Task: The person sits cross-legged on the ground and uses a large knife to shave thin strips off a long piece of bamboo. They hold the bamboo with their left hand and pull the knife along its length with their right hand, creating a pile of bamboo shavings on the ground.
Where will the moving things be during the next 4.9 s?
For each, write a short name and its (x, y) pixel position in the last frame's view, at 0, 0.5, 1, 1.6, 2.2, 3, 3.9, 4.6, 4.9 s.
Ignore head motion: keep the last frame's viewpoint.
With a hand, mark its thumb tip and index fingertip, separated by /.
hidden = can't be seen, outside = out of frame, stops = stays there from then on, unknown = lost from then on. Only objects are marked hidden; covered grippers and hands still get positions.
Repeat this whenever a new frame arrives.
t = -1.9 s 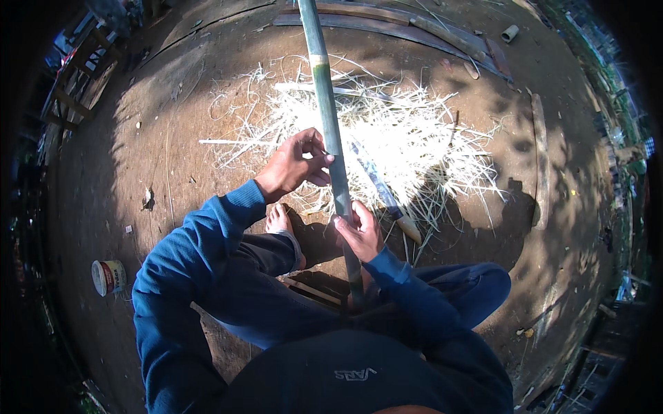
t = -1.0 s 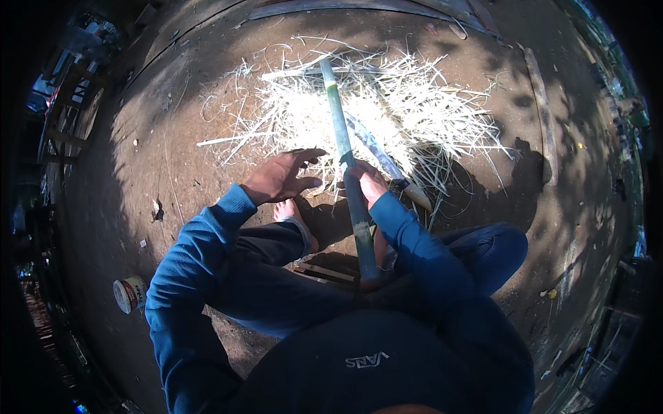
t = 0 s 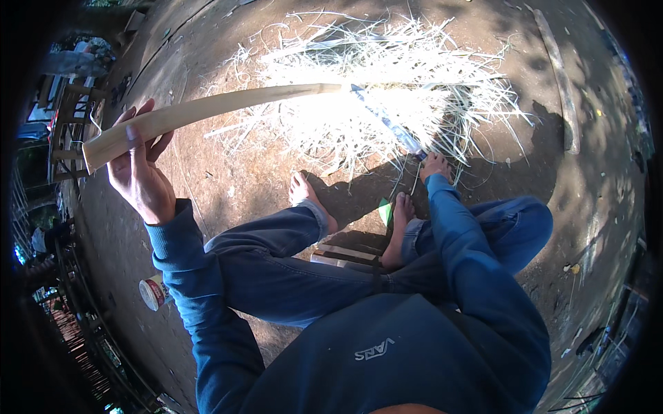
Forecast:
long split bamboo strip: (243, 98) (230, 127) (241, 170) (251, 204) (255, 196) (261, 187) (262, 184) (269, 175) (268, 174)
machete with wooden handle: (399, 131) (376, 130) (244, 175) (255, 185) (279, 163) (287, 163) (297, 155) (336, 136) (351, 134)
left hand: (131, 126)/(132, 110) (82, 169)/(111, 138) (120, 243)/(149, 255) (162, 303)/(193, 303) (155, 301)/(186, 303) (150, 293)/(180, 299) (146, 286)/(175, 295) (142, 282)/(171, 294) (140, 280)/(170, 294)
right hand: (422, 168)/(431, 155) (381, 166)/(394, 160) (317, 220)/(321, 212) (327, 209)/(331, 205) (335, 198)/(344, 196) (342, 186)/(351, 185) (346, 178)/(355, 176) (360, 164)/(368, 163) (365, 157)/(374, 158)

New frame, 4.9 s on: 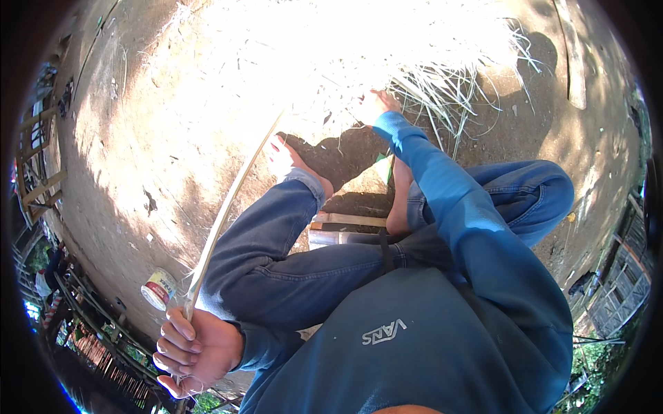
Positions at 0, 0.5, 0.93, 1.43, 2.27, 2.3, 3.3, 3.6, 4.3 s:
long split bamboo strip: (240, 176) (231, 186) (231, 212) (226, 217) (229, 209) (228, 211) (234, 202) stops
machete with wooden handle: (334, 83) (369, 81) (342, 120) (343, 104) (343, 106) (339, 108) (356, 105) stops
left hand: (157, 377)/(188, 369) (151, 365)/(176, 359) (171, 377)/(195, 362) (176, 356)/(194, 347) (171, 355)/(187, 345) (171, 356)/(188, 346) (178, 361)/(191, 349) (176, 358)/(189, 349) (170, 356)/(185, 347)
right hand: (354, 108)/(363, 107) (386, 99)/(396, 95) (352, 135)/(351, 139) (357, 121)/(360, 138) (362, 130)/(367, 146) (361, 129)/(366, 145) (370, 122)/(376, 141) stops

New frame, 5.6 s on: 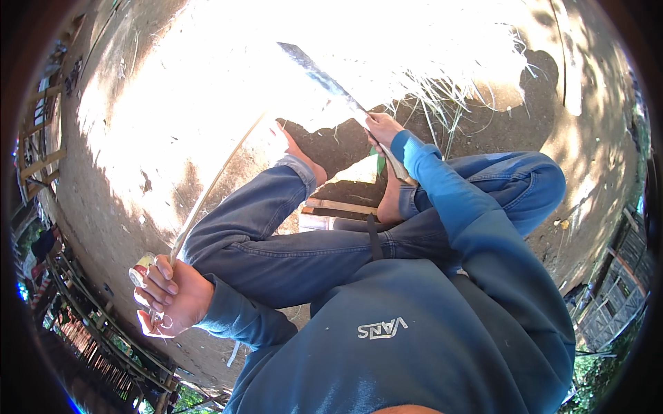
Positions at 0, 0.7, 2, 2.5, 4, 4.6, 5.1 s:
long split bamboo strip: (228, 160) (226, 161) (218, 173) (219, 178) (187, 219) (173, 246) (188, 233)
machete with wooden handle: (343, 96) (343, 95) (328, 112) (331, 131) (245, 191) (242, 191) (226, 240)
left hand: (140, 311)/(153, 303) (140, 311)/(151, 301) (141, 311)/(144, 293) (142, 314)/(131, 274) (135, 316)/(113, 281) (136, 334)/(108, 291) (136, 341)/(102, 294)
right hand: (362, 113)/(366, 129) (360, 116)/(365, 131) (348, 137)/(360, 159) (360, 157)/(364, 173) (301, 215)/(311, 228) (298, 232)/(310, 241) (308, 267)/(317, 271)

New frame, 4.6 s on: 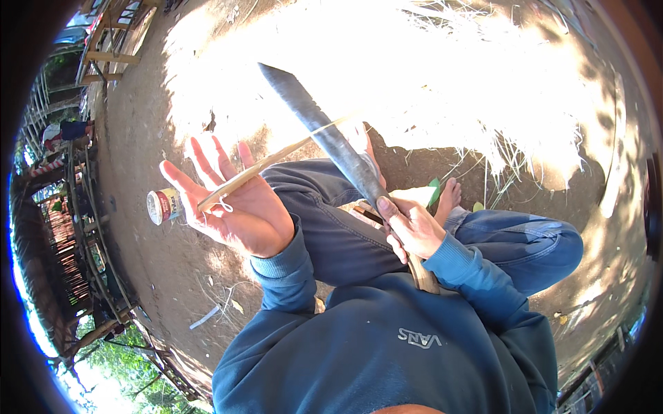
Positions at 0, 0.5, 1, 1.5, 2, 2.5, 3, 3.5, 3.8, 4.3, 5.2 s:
long split bamboo strip: (280, 155) (314, 146) (338, 137) (345, 143) (328, 160) (342, 148) (346, 148) (352, 150) (357, 149) (352, 145) (358, 126)
machete with wooden handle: (342, 153) (321, 182) (463, 172) (319, 166) (330, 151) (369, 119) (428, 144) (361, 142) (360, 138) (373, 122) (437, 107)
left hand: (191, 207)/(167, 165) (191, 210)/(173, 154) (181, 237)/(226, 190) (202, 269)/(243, 214) (213, 283)/(253, 229) (216, 283)/(257, 233) (216, 282)/(257, 236) (220, 285)/(270, 244) (226, 286)/(277, 255) (219, 272)/(270, 245) (195, 246)/(243, 233)
right hand: (379, 204)/(374, 223) (384, 230)/(374, 247) (444, 191)/(446, 193) (383, 209)/(396, 199) (399, 199)/(407, 198) (413, 184)/(422, 189) (432, 164)/(439, 169) (407, 208)/(423, 200) (410, 198)/(416, 194) (422, 185)/(427, 178) (439, 134)/(450, 133)

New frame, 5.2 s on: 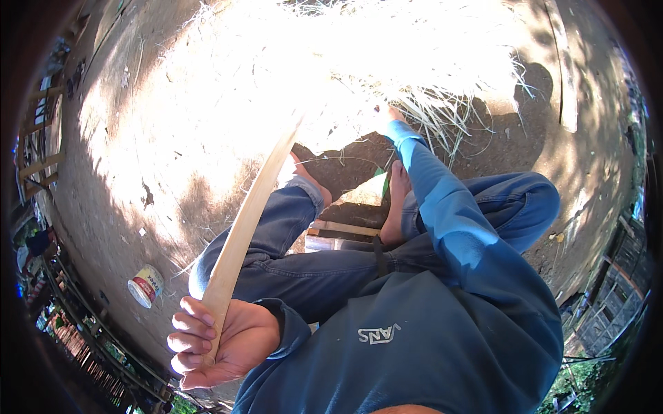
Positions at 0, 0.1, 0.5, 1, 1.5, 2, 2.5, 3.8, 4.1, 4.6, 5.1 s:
long split bamboo strip: (259, 197) (257, 194) (235, 213) (184, 197) (177, 176) (100, 153) (447, 40) (330, 90) (280, 94) (182, 136) (209, 136)
machete with wooden handle: (354, 91) (357, 91) (354, 97) (341, 63) (365, 32) (365, 32) (365, 32) (365, 32) (361, 78) (356, 76) (360, 0)
left hand: (184, 390)/(209, 361) (180, 388)/(205, 358) (137, 365)/(157, 347) outside unknown
right hand: (366, 118)/(378, 111) (366, 117)/(378, 110) (378, 125)/(387, 119) (369, 106)/(375, 104) (349, 89)/(370, 41) (328, 132)/(322, 117) (439, 67)/(426, 44) (347, 85)/(346, 84) (369, 128)/(381, 111) (360, 128)/(377, 104) (362, 94)/(371, 95)

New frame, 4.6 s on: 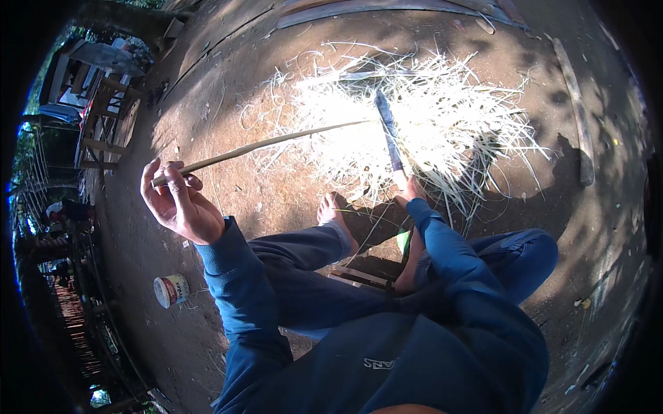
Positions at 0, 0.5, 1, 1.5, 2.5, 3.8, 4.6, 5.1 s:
long split bamboo strip: (264, 143) (279, 142) (352, 132) (359, 141) (294, 181) (302, 162) (303, 157) (307, 148)
machete with wooden handle: (393, 148) (379, 84) (338, 101) (318, 144) (325, 161) (361, 140) (388, 145) (302, 168)
left hand: (168, 172)/(151, 163) (178, 186)/(161, 175) (211, 175)/(199, 160) (233, 194)/(215, 175) (231, 230)/(212, 225) (204, 218)/(202, 214) (188, 217)/(188, 212) (187, 202)/(190, 208)
right hand: (393, 194)/(410, 175) (381, 153)/(389, 156) (369, 182)/(382, 157) (359, 213)/(367, 201) (370, 211)/(379, 209) (387, 176)/(395, 179) (413, 173)/(420, 174) (360, 186)/(360, 179)

